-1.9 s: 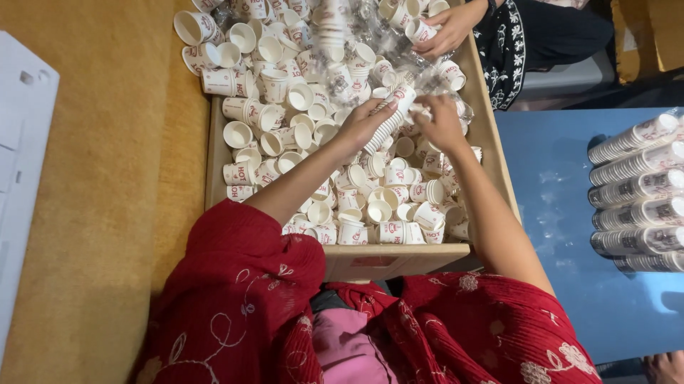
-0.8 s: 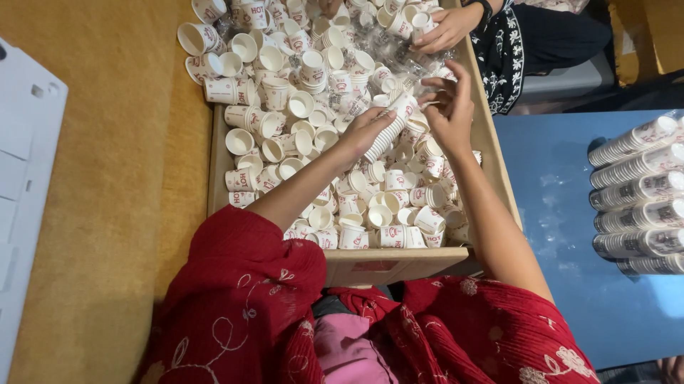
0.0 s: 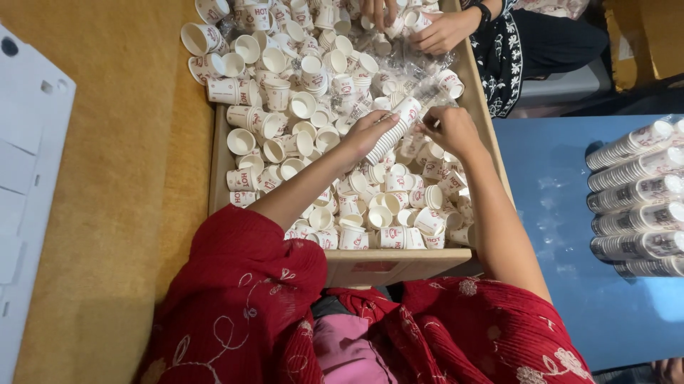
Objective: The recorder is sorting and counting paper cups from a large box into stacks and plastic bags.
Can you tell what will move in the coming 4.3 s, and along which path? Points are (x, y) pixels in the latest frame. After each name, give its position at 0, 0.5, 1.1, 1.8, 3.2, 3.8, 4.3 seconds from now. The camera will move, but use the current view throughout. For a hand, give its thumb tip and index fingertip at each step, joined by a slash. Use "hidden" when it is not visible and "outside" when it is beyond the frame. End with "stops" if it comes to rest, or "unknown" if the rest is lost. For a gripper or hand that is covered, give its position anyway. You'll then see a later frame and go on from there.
tall stack of paper cups: (392, 131) (395, 138) (393, 136) (397, 142) (444, 92) (407, 106) (374, 124)
clear plastic sleeve: hidden hidden hidden hidden (398, 84) (375, 77) (352, 60)
left hand: (396, 116)/(398, 119) (401, 122)/(404, 126) (398, 122)/(400, 124) (401, 128)/(397, 125) (382, 117)/(357, 81) (381, 95)/(357, 61) (351, 78)/(322, 41)
right hand: (417, 129)/(430, 125) (423, 125)/(452, 67) (423, 133)/(421, 107) (422, 135)/(420, 90) (414, 120)/(459, 63) (394, 144)/(416, 80) (378, 167)/(371, 111)

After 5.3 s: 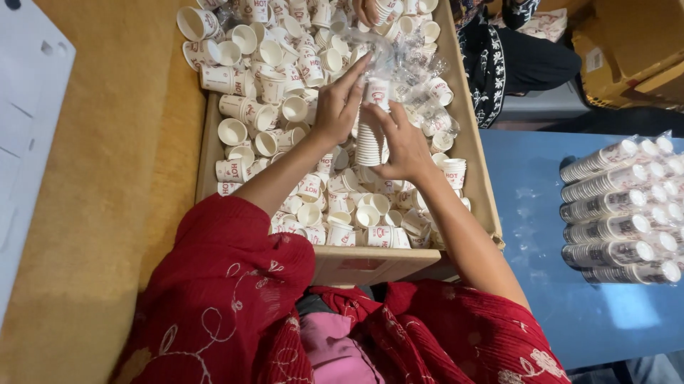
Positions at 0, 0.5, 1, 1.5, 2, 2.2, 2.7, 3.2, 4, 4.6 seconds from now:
tall stack of paper cups: (373, 122) (381, 117) (383, 110) (391, 93) (403, 103) (409, 116) (410, 106) (414, 125) (398, 133) (393, 123)
clear plastic sleeve: (387, 59) (397, 50) (395, 49) (397, 64) (404, 90) (407, 106) (407, 102) (409, 120) (397, 130) (385, 115)
left hand: (359, 83)/(369, 53) (361, 90)/(381, 57) (361, 89)/(379, 55) (366, 101)/(375, 65) (385, 133)/(393, 87) (395, 139)/(408, 104) (381, 105)/(386, 81) (379, 99)/(383, 84) (394, 150)/(400, 116) (379, 104)/(377, 90)
right hand: (370, 164)/(371, 105) (369, 158)/(375, 106) (370, 147)/(395, 89) (377, 130)/(405, 92) (402, 119)/(415, 110) (417, 114)/(424, 112) (435, 99)/(436, 90) (442, 94)/(444, 83) (407, 114)/(419, 90) (395, 145)/(398, 110)

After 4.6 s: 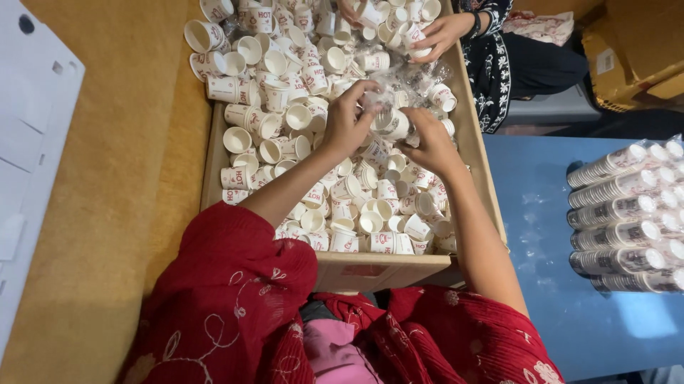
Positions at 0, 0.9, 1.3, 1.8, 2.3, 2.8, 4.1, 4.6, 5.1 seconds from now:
tall stack of paper cups: (394, 125) (393, 126) (395, 124) (397, 120) (553, 86) (604, 203) (591, 196) stops
clear plastic sleeve: (387, 117) (391, 124) (394, 122) (395, 118) (553, 86) (604, 203) (591, 196) stops
short stack of paper cups: hidden hidden hidden hidden hidden hidden hidden (375, 127) (350, 109)
left hand: (379, 107)/(377, 92) (375, 122)/(381, 117) (389, 123)/(383, 125) (384, 121)/(384, 105) (396, 124)/(391, 91) (393, 133)/(392, 103) (348, 130)/(355, 128) (374, 149)/(373, 113) (354, 107)/(358, 100)
right hand: (397, 147)/(398, 111) (392, 149)/(399, 113) (391, 149)/(400, 113) (396, 143)/(403, 109) (522, 103)/(562, 81) (608, 184)/(615, 181) (393, 164)/(409, 145) (389, 156)/(390, 129) (388, 150)/(396, 114)

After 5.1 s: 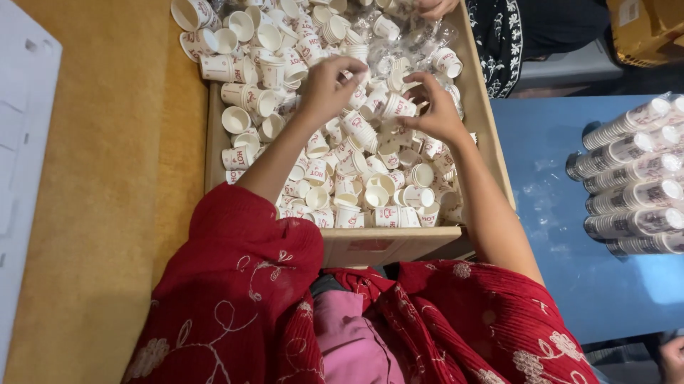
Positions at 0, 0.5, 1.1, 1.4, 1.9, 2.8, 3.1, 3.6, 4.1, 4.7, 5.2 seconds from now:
short stack of paper cups: (357, 79) (358, 110) (353, 87) (357, 95) (360, 99) (378, 89) (376, 91) (383, 104) (379, 95) (389, 104) (391, 106)
white paper cup with red print: hidden hidden hidden hidden (438, 82) (407, 84) hidden hidden hidden hidden hidden
left hand: (361, 76)/(364, 68) (352, 107)/(348, 108) (347, 83)/(346, 80) (355, 94)/(356, 80) (359, 94)/(358, 85) (382, 88)/(380, 73) (376, 90)/(374, 73) (382, 102)/(380, 92) (375, 87)/(376, 84) (384, 96)/(385, 96) (388, 101)/(390, 100)
right hand: (397, 120)/(405, 83) (390, 121)/(387, 96) (394, 108)/(402, 79) (361, 132)/(368, 101) (430, 88)/(449, 60) (409, 94)/(417, 70) (417, 85)/(420, 83) (418, 92)/(412, 97) (402, 133)/(397, 118) (421, 109)/(424, 99) (424, 100)/(430, 99)

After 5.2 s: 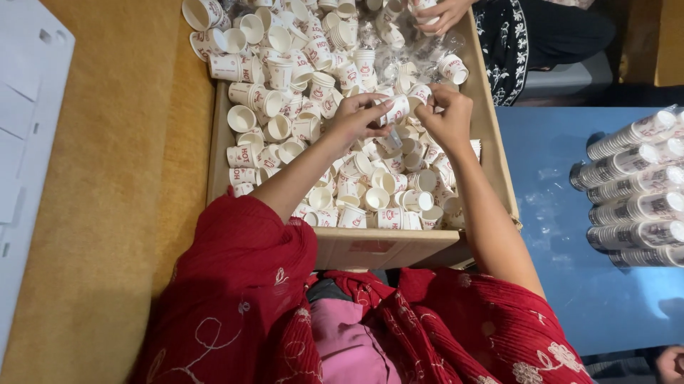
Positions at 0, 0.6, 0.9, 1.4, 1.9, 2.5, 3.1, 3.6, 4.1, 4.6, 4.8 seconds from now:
short stack of paper cups: (391, 110) (388, 107) (386, 102) (383, 100) (387, 104) (377, 95) (382, 98) (390, 107) stops
white paper cup with red print: (419, 96) (406, 90) hidden hidden hidden hidden hidden hidden hidden hidden hidden
left hand: (389, 105)/(390, 104) (382, 97)/(385, 98) (379, 92)/(372, 91) (379, 90)/(376, 84) (381, 97)/(384, 93) (380, 96)/(378, 82) (381, 96)/(379, 84) (390, 108)/(390, 95) (388, 105)/(387, 91) (387, 106)/(386, 93) (389, 108)/(388, 98)
right hand: (424, 105)/(430, 104) (408, 113)/(414, 112) (406, 114)/(411, 111) (384, 132)/(387, 120) (426, 87)/(440, 69) (388, 119)/(401, 119) (411, 134)/(407, 129) (414, 101)/(421, 107) (414, 96)/(415, 82) (401, 120)/(412, 96) (400, 119)/(409, 80)

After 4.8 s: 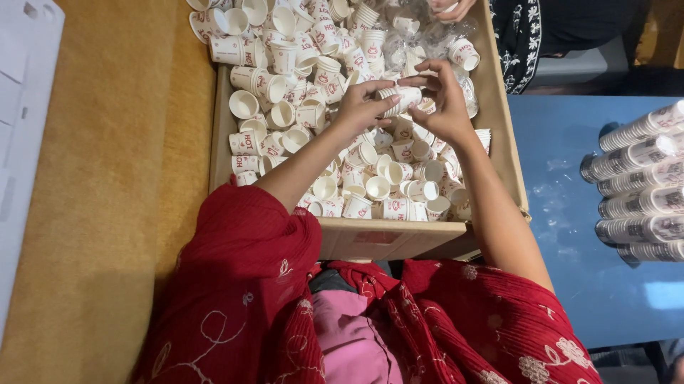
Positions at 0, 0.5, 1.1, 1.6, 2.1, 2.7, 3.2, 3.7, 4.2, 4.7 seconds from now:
short stack of paper cups: (399, 100) (393, 98) (392, 99) (395, 101) (395, 101) (394, 100) (389, 95) (391, 103) (394, 90) (388, 78)
left hand: (397, 98)/(396, 87) (393, 93)/(391, 84) (392, 93)/(389, 85) (394, 98)/(391, 90) (395, 96)/(391, 88) (392, 96)/(390, 87) (378, 82)/(383, 83) (383, 90)/(388, 94) (387, 82)/(391, 83) (377, 70)/(380, 69)
right hand: (408, 109)/(419, 69) (414, 130)/(414, 121) (447, 88)/(450, 96) (434, 102)/(440, 106) (409, 124)/(414, 121) (426, 98)/(437, 100) (432, 95)/(433, 94) (414, 119)/(434, 72) (413, 97)/(414, 88) (426, 106)/(433, 110)

